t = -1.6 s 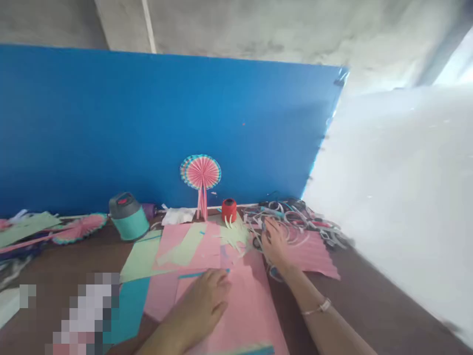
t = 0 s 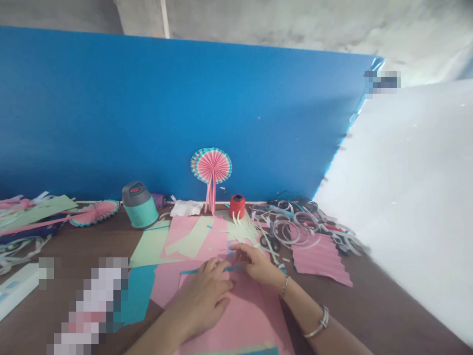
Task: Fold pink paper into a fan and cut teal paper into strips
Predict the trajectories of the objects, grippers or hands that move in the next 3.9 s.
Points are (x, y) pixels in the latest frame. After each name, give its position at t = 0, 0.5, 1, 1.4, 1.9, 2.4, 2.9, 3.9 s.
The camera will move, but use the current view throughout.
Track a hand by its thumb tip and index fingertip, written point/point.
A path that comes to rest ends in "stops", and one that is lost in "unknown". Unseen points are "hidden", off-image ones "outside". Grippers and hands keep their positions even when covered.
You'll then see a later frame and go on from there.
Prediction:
left hand: (226, 298)/(234, 293) (228, 296)/(233, 294) (228, 295)/(233, 293) (228, 295)/(232, 294) (226, 288)/(235, 277) (232, 287)/(232, 285) (233, 288)/(236, 278) (233, 289)/(238, 275)
right hand: (241, 265)/(229, 252) (245, 266)/(228, 250) (244, 267)/(227, 251) (243, 266)/(227, 250) (244, 266)/(227, 250) (246, 265)/(229, 249) (246, 265)/(234, 250) (253, 257)/(244, 253)

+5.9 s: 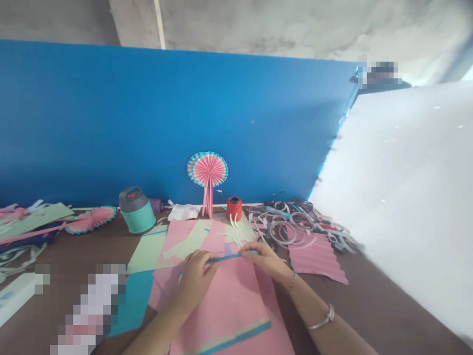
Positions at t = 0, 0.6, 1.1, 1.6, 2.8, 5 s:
left hand: (216, 262)/(220, 261) (213, 261)/(218, 261) (214, 262)/(218, 262) (215, 262)/(218, 263) (212, 260)/(214, 261) (210, 273)/(222, 266)
right hand: (243, 254)/(239, 256) (249, 254)/(246, 256) (250, 252)/(248, 259) (247, 247)/(249, 255) (248, 249)/(245, 255) unknown

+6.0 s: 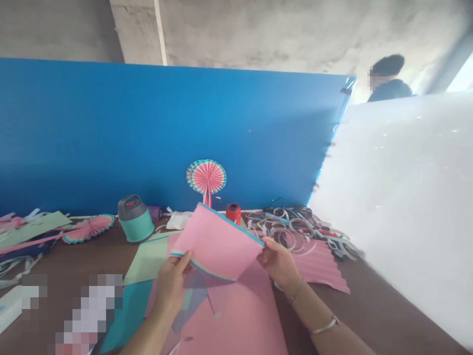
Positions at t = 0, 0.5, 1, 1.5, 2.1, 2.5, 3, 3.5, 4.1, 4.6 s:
pink paper sheet with teal edges: (217, 245) (230, 299) (232, 299) (229, 298) (221, 273) (219, 271) (214, 261) (202, 246) (199, 240) (193, 240)
black-handled scissors: hidden hidden hidden hidden (267, 246) (267, 243) (268, 244) (264, 234) (263, 233) (248, 256)
left hand: (192, 252)/(192, 254) (212, 268)/(215, 265) (215, 270)/(205, 281) (212, 267)/(198, 279) (200, 255)/(196, 267) (197, 254)/(195, 266) (192, 251)/(192, 260) (184, 248)/(183, 252) (184, 248)/(179, 252) (175, 244)/(175, 250)
right hand: (268, 243)/(267, 241) (258, 239)/(251, 247) (253, 244)/(257, 253) (254, 244)/(255, 253) (271, 249)/(268, 250) (261, 248)/(268, 245) (266, 248)/(268, 243) (269, 244)/(267, 231) (261, 241)/(261, 228) (248, 264)/(249, 271)

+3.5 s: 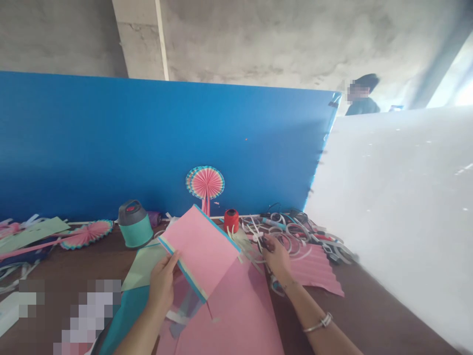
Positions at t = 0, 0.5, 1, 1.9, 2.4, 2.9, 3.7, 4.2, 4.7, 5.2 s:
pink paper sheet with teal edges: (200, 250) (197, 245) (191, 245) (193, 246) hidden hidden (191, 263) (193, 265) (196, 267) (196, 269)
black-handled scissors: (261, 239) (260, 237) (245, 260) (244, 262) (244, 262) (244, 262) (253, 297) (253, 300) (248, 307) (247, 307)
right hand: (265, 249)/(264, 236) (258, 246)/(258, 233) (245, 268)/(246, 275) (243, 271)/(242, 273) (242, 271)/(244, 276) (242, 273)/(243, 276) (262, 311)/(255, 314) (261, 315)/(254, 317) (257, 325)/(249, 325) (256, 326)/(247, 326)

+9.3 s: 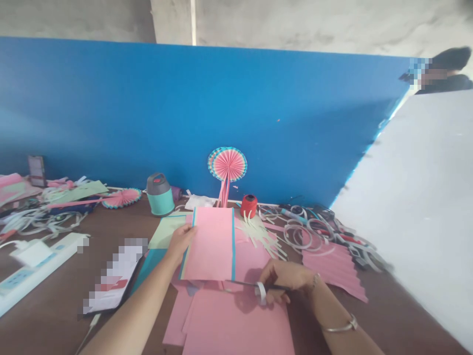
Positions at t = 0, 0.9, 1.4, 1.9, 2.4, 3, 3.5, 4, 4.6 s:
pink paper sheet with teal edges: (211, 244) (212, 244) (212, 244) (211, 244) (204, 215) (214, 224) (222, 230) (227, 236) (229, 239)
black-handled scissors: (260, 286) (261, 286) (262, 287) (260, 289) (265, 242) (266, 235) (269, 231) (279, 228) (286, 229)
left hand: (200, 228)/(201, 231) (201, 228)/(201, 231) (201, 229)/(201, 232) (200, 227)/(199, 232) (194, 229)/(191, 224) unknown
right hand: (268, 306)/(257, 303) (272, 305)/(259, 302) (271, 305)/(258, 303) (271, 309)/(258, 305) (268, 249)/(257, 248) (263, 237)/(254, 235) (264, 234)/(260, 239) (272, 232)/(275, 230) (278, 230)/(281, 231)

